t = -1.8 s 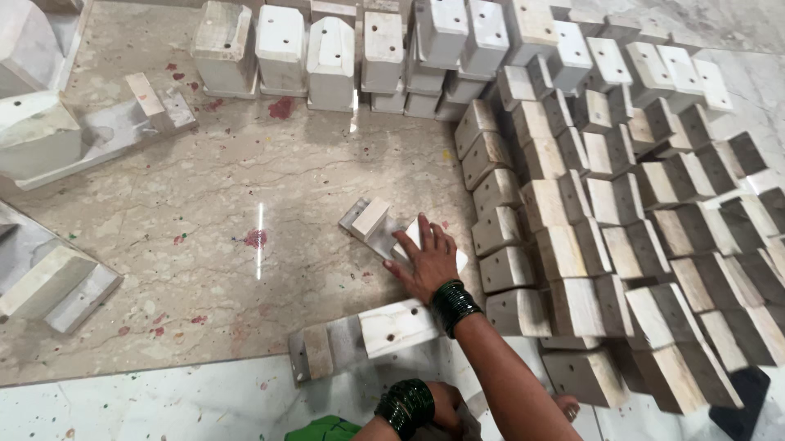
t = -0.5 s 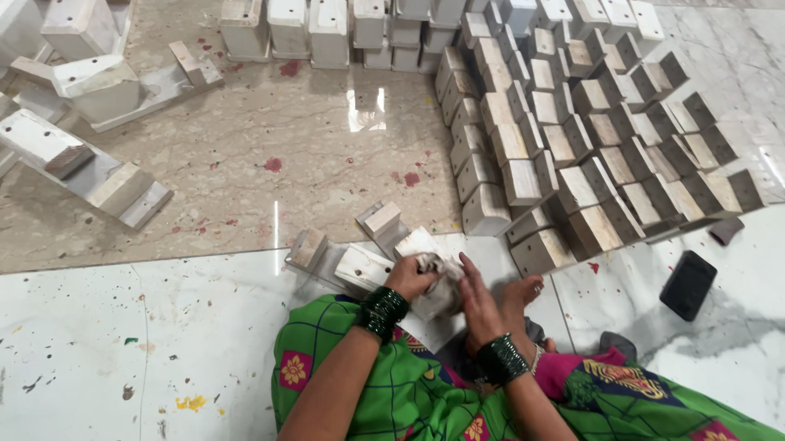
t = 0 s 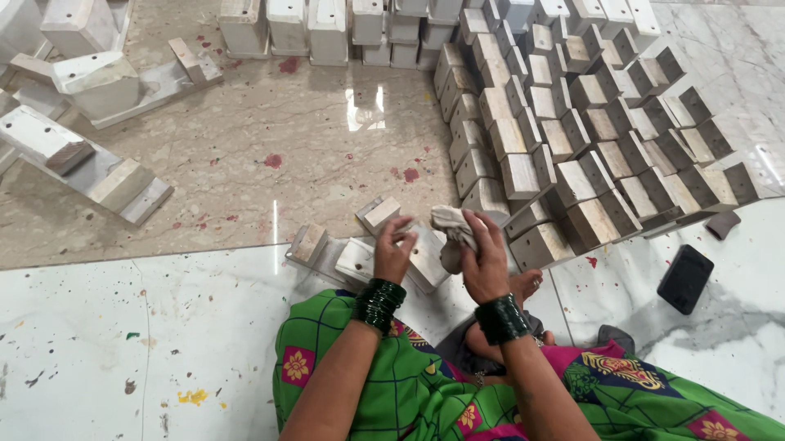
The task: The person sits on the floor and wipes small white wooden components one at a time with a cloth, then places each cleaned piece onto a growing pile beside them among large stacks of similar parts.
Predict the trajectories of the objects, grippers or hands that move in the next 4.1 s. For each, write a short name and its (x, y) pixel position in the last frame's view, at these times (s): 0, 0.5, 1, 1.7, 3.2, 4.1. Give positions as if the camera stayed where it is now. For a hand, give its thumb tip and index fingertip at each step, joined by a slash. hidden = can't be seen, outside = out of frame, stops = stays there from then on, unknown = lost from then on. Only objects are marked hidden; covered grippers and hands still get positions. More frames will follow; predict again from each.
white wooden block component: (402, 243) (394, 235) (421, 227) (425, 221) (427, 210) (426, 246)
crumpled beige wiping cloth: (454, 234) (413, 241) (443, 238) (448, 240) (450, 185) (477, 247)
left hand: (417, 233)/(413, 217) (394, 226)/(391, 212) (404, 224)/(371, 205) (419, 230)/(405, 205) (419, 221)/(411, 195) (418, 230)/(416, 219)
right hand: (463, 250)/(464, 218) (408, 273)/(416, 221) (430, 268)/(455, 222) (436, 269)/(444, 236) (435, 220)/(439, 192) (477, 250)/(477, 241)

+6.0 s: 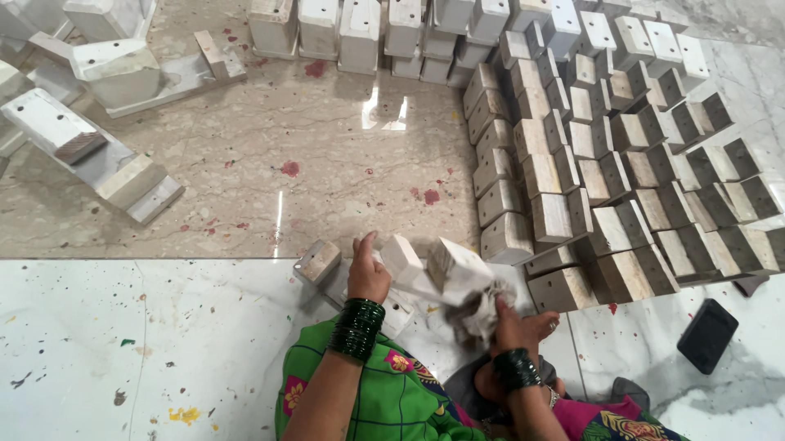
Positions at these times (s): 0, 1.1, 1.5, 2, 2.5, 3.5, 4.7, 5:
white wooden block component: (435, 272) (441, 262) (439, 270) (446, 285) (492, 295) (551, 272) (541, 258) (541, 258)
crumpled beige wiping cloth: (478, 314) (434, 329) stops
left hand: (375, 261)/(375, 232) (392, 260)/(394, 248) (401, 265)/(394, 231) (423, 281)/(429, 249) (443, 289)/(443, 259) (444, 317)/(449, 309) (418, 357)/(426, 334) (354, 352)/(348, 323)
right hand: (504, 293)/(543, 303) (441, 349)/(439, 328) (462, 291)/(484, 253) (449, 293)/(471, 247) (508, 286)/(511, 273) (588, 260)/(596, 249) (572, 214)/(566, 170) (567, 213)/(562, 171)

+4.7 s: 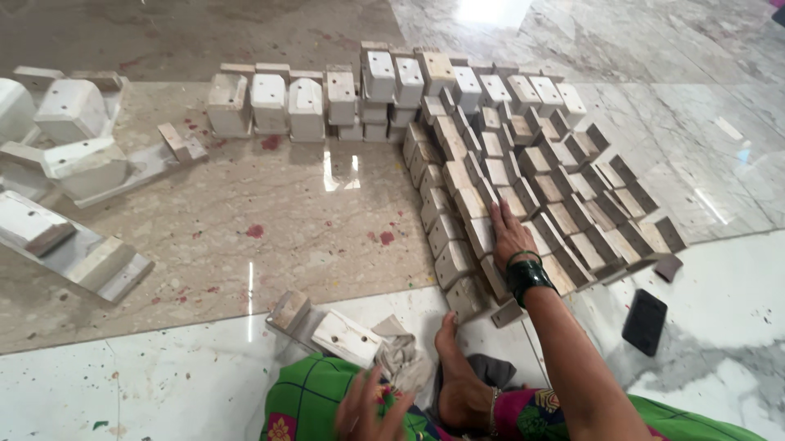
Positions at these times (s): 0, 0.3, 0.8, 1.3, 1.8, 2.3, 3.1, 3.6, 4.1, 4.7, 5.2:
white wooden block component: (329, 331) (329, 331) (329, 331) (329, 331) (329, 331) (329, 331) (329, 331) (329, 331) (329, 331) (329, 331) (323, 347)
left hand: (392, 388)/(395, 364) (333, 400)/(324, 372) (327, 356)/(323, 353) (412, 410)/(443, 422) (388, 407)/(413, 420) outside/(363, 438) (348, 428)/(325, 390) (339, 411)/(311, 380) (345, 404)/(314, 380) outside/(359, 432) (290, 423)/(248, 408)
right hand: (507, 237)/(494, 202) (503, 238)/(492, 203) (468, 229)/(473, 194) (407, 309)/(401, 299) (399, 329)/(393, 299) (392, 371)/(394, 327) outside/(360, 435) (421, 221)/(413, 206) (443, 152)/(445, 138) (309, 316)/(303, 261) (368, 383)/(353, 352)

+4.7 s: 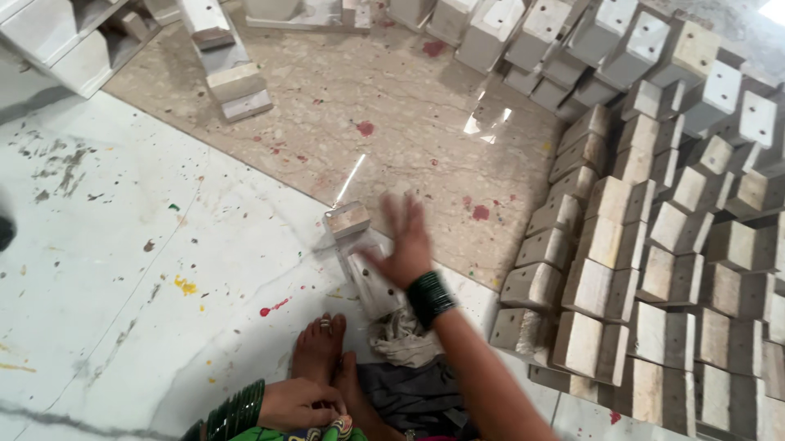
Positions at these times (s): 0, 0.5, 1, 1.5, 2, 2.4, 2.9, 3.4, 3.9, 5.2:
white wooden block component: (367, 265) (357, 290) (342, 339) (381, 281) (378, 298) (379, 307) (385, 308) (384, 319) (385, 317) (377, 301)
crumpled beige wiping cloth: (405, 339) (405, 339) (405, 339) (405, 339) (397, 322) (486, 290) (471, 306) (497, 316) (498, 306) (433, 314)
left hand: (338, 388)/(344, 377) (290, 332)/(270, 291) (320, 342)/(328, 283) (363, 290)/(365, 239) (358, 291)/(355, 256) (353, 304)/(360, 271) (331, 318)/(372, 292) (348, 340)/(368, 335) (336, 329)/(368, 320) (358, 313)/(357, 256)
right hand: (366, 250)/(392, 196) (377, 347)/(381, 313) (370, 375)/(387, 330) (389, 298)/(413, 245) (410, 338)/(409, 315) (493, 301)/(505, 280) (483, 317)/(491, 291) (496, 326)/(501, 302) (497, 330)/(502, 303) (442, 343)/(433, 310)

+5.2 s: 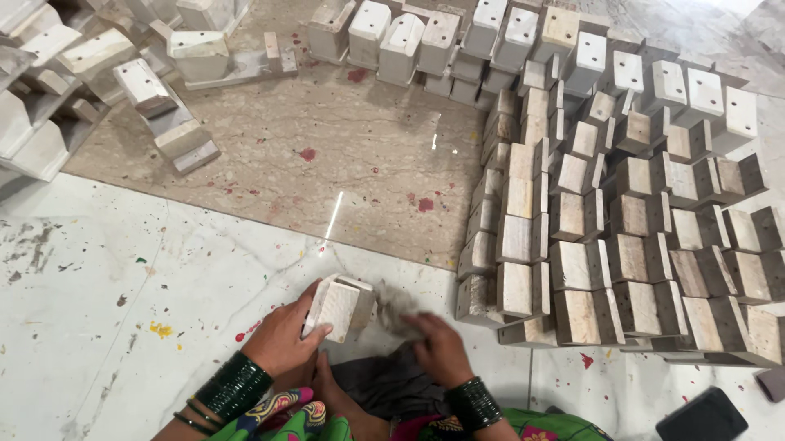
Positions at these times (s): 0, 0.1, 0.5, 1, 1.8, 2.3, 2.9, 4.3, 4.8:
white wooden block component: (340, 309) (341, 310) (336, 300) (338, 302) (347, 305) (344, 309) (328, 282) (341, 296) (352, 297)
crumpled beige wiping cloth: (397, 310) (420, 307) (410, 323) (418, 310) (387, 328) (390, 323) (390, 311) (391, 297) (414, 300)
left hand: (329, 326)/(319, 274) (328, 329)/(319, 276) (327, 321)/(307, 256) (335, 326)/(313, 267) (326, 319)/(316, 258) (324, 313)/(330, 270) (324, 312)/(315, 266) (322, 303)/(314, 291) (326, 304)/(321, 293)
right hand: (418, 339)/(403, 310) (431, 332)/(421, 299) (428, 331)/(415, 305) (435, 323)/(424, 295) (407, 349)/(391, 324) (418, 337)/(407, 315) (403, 338)/(389, 311) (407, 331)/(397, 310) (428, 324)/(419, 310)

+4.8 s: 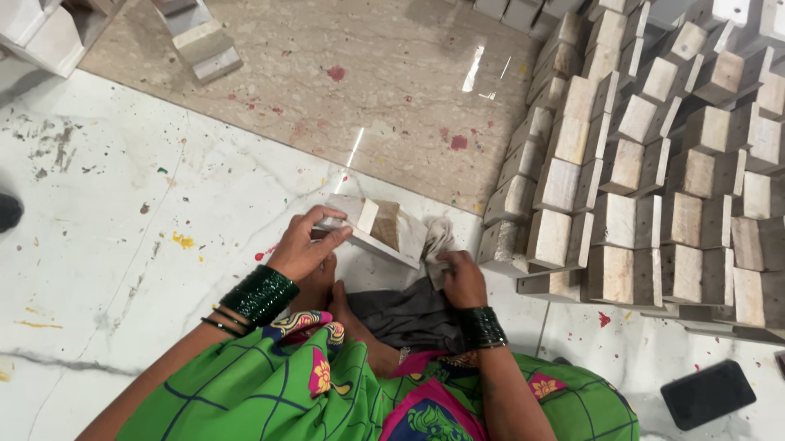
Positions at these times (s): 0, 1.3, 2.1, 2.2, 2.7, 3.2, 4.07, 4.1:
white wooden block component: (374, 229) (368, 262) (351, 258) (352, 259) (378, 250) stops
crumpled beige wiping cloth: (435, 240) (409, 249) (404, 245) (403, 248) (435, 236) (428, 233) stops
left hand: (348, 233)/(342, 222) (326, 248)/(344, 199) (298, 254)/(328, 233) (299, 256)/(334, 236) (332, 272)/(373, 261) (332, 283)/(368, 272) (333, 277)/(369, 272) (334, 276)/(370, 271)
right hand: (446, 265)/(439, 251) (427, 264)/(423, 247) (413, 265)/(408, 247) (413, 266)/(413, 248) (431, 255)/(424, 238) (438, 258)/(425, 233) (424, 254)/(419, 233) (433, 250)/(428, 230)

